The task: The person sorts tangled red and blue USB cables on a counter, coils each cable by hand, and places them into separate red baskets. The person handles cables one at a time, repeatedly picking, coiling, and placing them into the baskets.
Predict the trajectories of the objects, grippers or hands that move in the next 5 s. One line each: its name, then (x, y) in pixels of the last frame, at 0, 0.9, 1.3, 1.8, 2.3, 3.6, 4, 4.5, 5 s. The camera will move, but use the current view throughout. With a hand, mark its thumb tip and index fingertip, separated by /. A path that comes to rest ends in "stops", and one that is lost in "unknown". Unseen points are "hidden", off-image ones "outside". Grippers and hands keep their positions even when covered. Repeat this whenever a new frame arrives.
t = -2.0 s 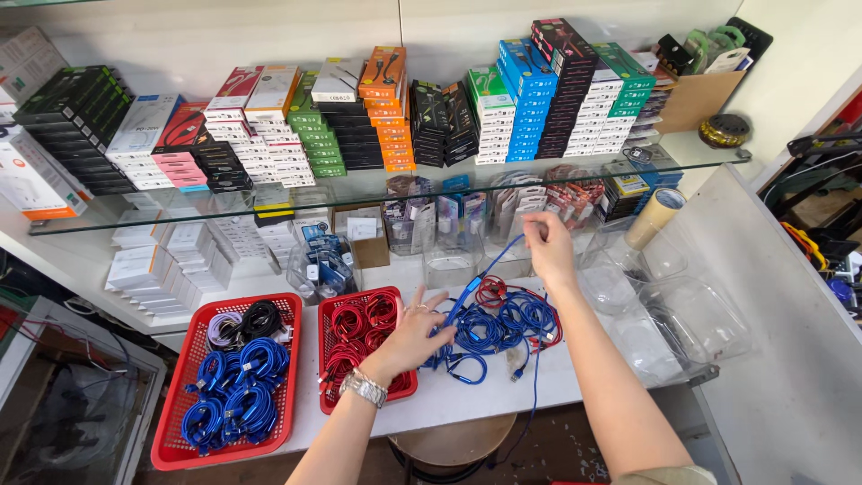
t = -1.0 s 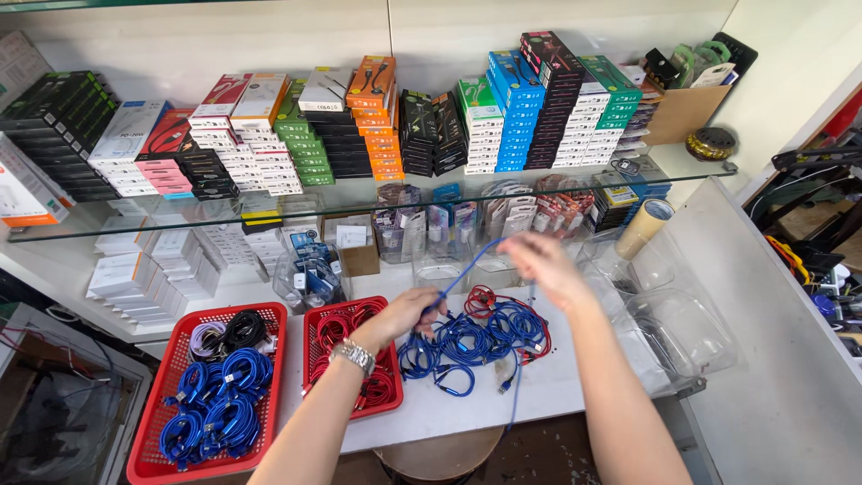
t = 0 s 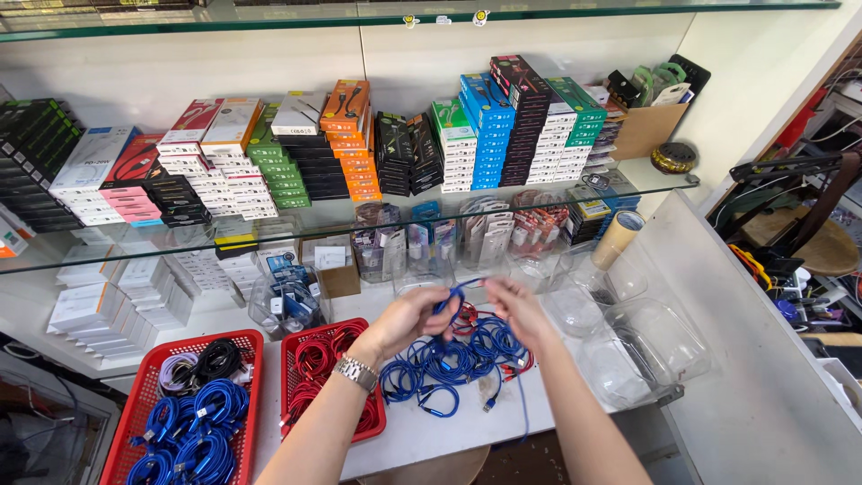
blue braided USB cable: (453, 299) (420, 299) (402, 305) (414, 293) (414, 324) (405, 334) (406, 325) (372, 345) (249, 374)
left hand: (445, 287)/(450, 310) (409, 272)/(424, 287) (414, 300)/(411, 311) (393, 275)/(397, 290) (405, 310)/(409, 333) (402, 318)/(411, 327) (398, 325)/(402, 310) (363, 341)/(361, 329) (229, 385)/(224, 378)
right hand: (489, 283)/(481, 286) (459, 322)/(451, 327) (443, 330)/(432, 334) (446, 338)/(434, 335) (450, 292)/(445, 292) (409, 330)/(402, 319) (416, 318)/(415, 313) (380, 339)/(381, 330) (268, 367)/(267, 362)

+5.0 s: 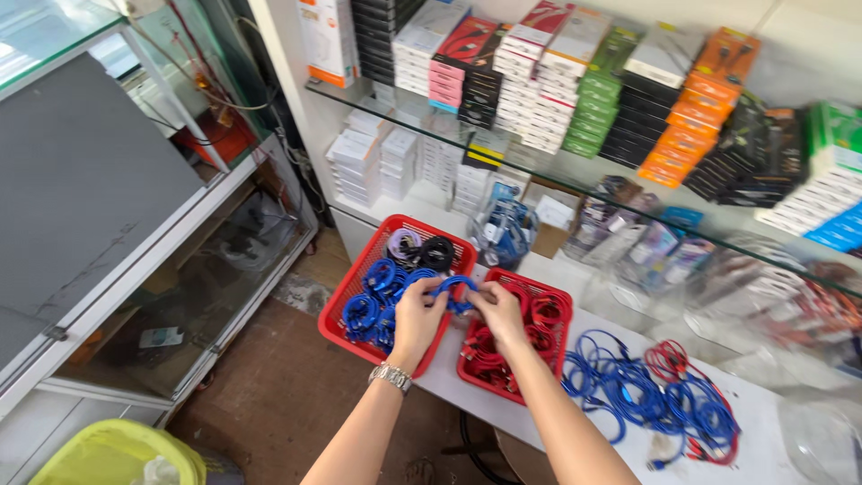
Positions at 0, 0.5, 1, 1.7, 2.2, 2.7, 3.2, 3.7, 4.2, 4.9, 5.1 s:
blue braided USB cable: (458, 292) (394, 279) (386, 286) stops
blue braided USB cable: hidden hidden hidden (646, 399) (705, 367) (727, 381) (719, 402) (674, 385) (685, 371) (653, 387) (669, 393)
left hand: (446, 294)/(442, 284) (381, 279)/(376, 275) (470, 279)/(468, 274) (613, 362)/(612, 359) (675, 371)/(664, 342) (668, 356)/(665, 347) (601, 332)/(606, 318) (683, 362)/(707, 365) (653, 364)/(656, 349) (644, 355)/(641, 366) (654, 384)/(636, 390)
right hand: (470, 294)/(469, 289) (411, 282)/(411, 270) (475, 281)/(476, 271) (615, 417)/(616, 405) (730, 361)/(721, 363) (793, 378)/(771, 374) (809, 438)/(797, 436) (677, 441)/(690, 418) (696, 399)/(687, 407) (699, 421)/(670, 423) (682, 412)/(662, 412)

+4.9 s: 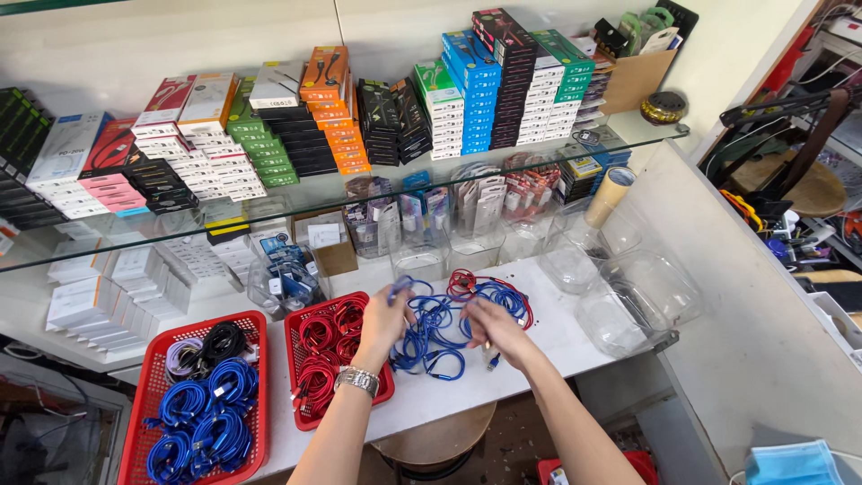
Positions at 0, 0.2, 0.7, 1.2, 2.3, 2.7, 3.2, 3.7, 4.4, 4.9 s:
blue braided USB cable: (428, 304) (438, 301) (436, 319) (433, 324) (428, 303) (395, 271) (432, 280) (444, 278) (457, 302) (407, 284)
left hand: (407, 288)/(415, 297) (430, 302)/(427, 315) (436, 292)/(444, 320) (415, 287)/(412, 322) (387, 268)/(396, 287) (320, 232)/(342, 244) (420, 279)/(423, 302) (427, 285)/(444, 293) (443, 303)/(451, 325) (418, 281)/(417, 296)
right hand: (464, 304)/(455, 319) (443, 308)/(438, 317) (443, 342)/(441, 347) (474, 367)/(468, 371) (471, 332)/(461, 329) (494, 342)/(494, 351) (446, 273)/(441, 282) (490, 273)/(487, 279) (486, 258)/(480, 264) (458, 301)/(452, 313)

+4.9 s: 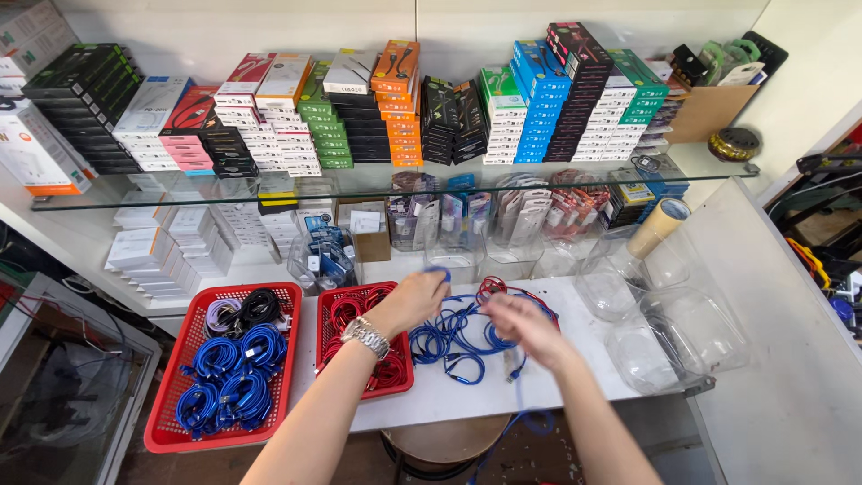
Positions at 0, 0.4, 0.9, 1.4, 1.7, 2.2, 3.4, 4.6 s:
blue braided USB cable: (442, 280) (457, 259) (425, 248) (476, 251) (431, 300) (442, 256) (472, 295) (386, 310)
left hand: (453, 278)/(449, 294) (432, 233)/(440, 247) (434, 250)/(432, 260) (468, 240)/(477, 249) (443, 287)/(431, 303) (452, 256)/(454, 260) (460, 291)/(467, 292) (367, 314)/(367, 304)
right hand: (490, 305)/(481, 316) (503, 299)/(491, 313) (496, 355)/(488, 359) (478, 324)/(468, 331) (503, 307)/(497, 312) (448, 344)/(440, 352) (499, 298)/(492, 292) (398, 305)/(391, 300)

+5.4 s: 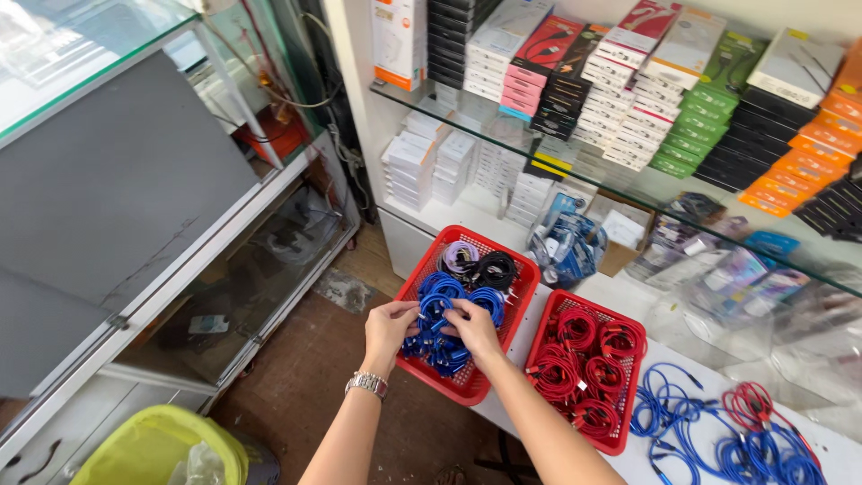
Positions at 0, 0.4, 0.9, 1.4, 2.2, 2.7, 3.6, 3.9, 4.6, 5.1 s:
blue braided USB cable: (434, 315) (484, 310) (416, 327) (393, 322) stops
red braided USB cable: (748, 406) (748, 406) (748, 406) (748, 406) (728, 402) (851, 433) outside outside outside outside
left hand: (418, 308)/(420, 303) (469, 302)/(472, 299) (395, 298)/(394, 304) (487, 300)/(486, 289) (707, 414)/(700, 411) (762, 397)/(766, 367) (722, 407)/(710, 416) (778, 481)/(781, 471) (775, 451)/(774, 457) outside
right hand: (448, 309)/(444, 302) (499, 311)/(497, 303) (426, 318)/(435, 308) (495, 301)/(497, 301) (702, 419)/(699, 406) (847, 419)/(842, 409) outside outside/(834, 480) outside (812, 478)/(793, 473)

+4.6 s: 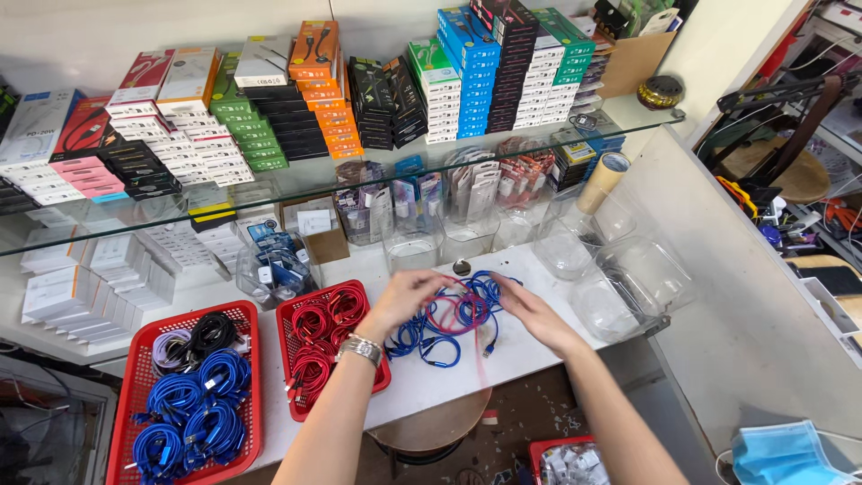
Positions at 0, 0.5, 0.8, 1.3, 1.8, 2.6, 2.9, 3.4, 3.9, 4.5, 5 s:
red braided USB cable: (457, 309) (460, 331) (450, 283) (447, 268) (465, 239) (442, 254) (453, 243) (445, 254) (436, 265) (452, 279) (444, 278)
left hand: (438, 280)/(446, 283) (463, 321)/(448, 325) (427, 249)/(433, 259) (422, 251)/(431, 258) (434, 252)/(450, 259) (416, 252)/(426, 261) (419, 255)/(428, 266) (426, 256)/(436, 273) (428, 242)/(443, 251) (436, 268)/(445, 286) (432, 274)/(432, 308)
right hand: (503, 306)/(496, 290) (466, 277)/(463, 282) (481, 333)/(479, 342) (460, 291)/(452, 281) (480, 243)/(472, 247) (479, 269)/(481, 247) (474, 249)/(466, 247) (468, 247)/(463, 249) (427, 314)/(419, 323) (468, 263)/(458, 272) (479, 249)/(470, 258)

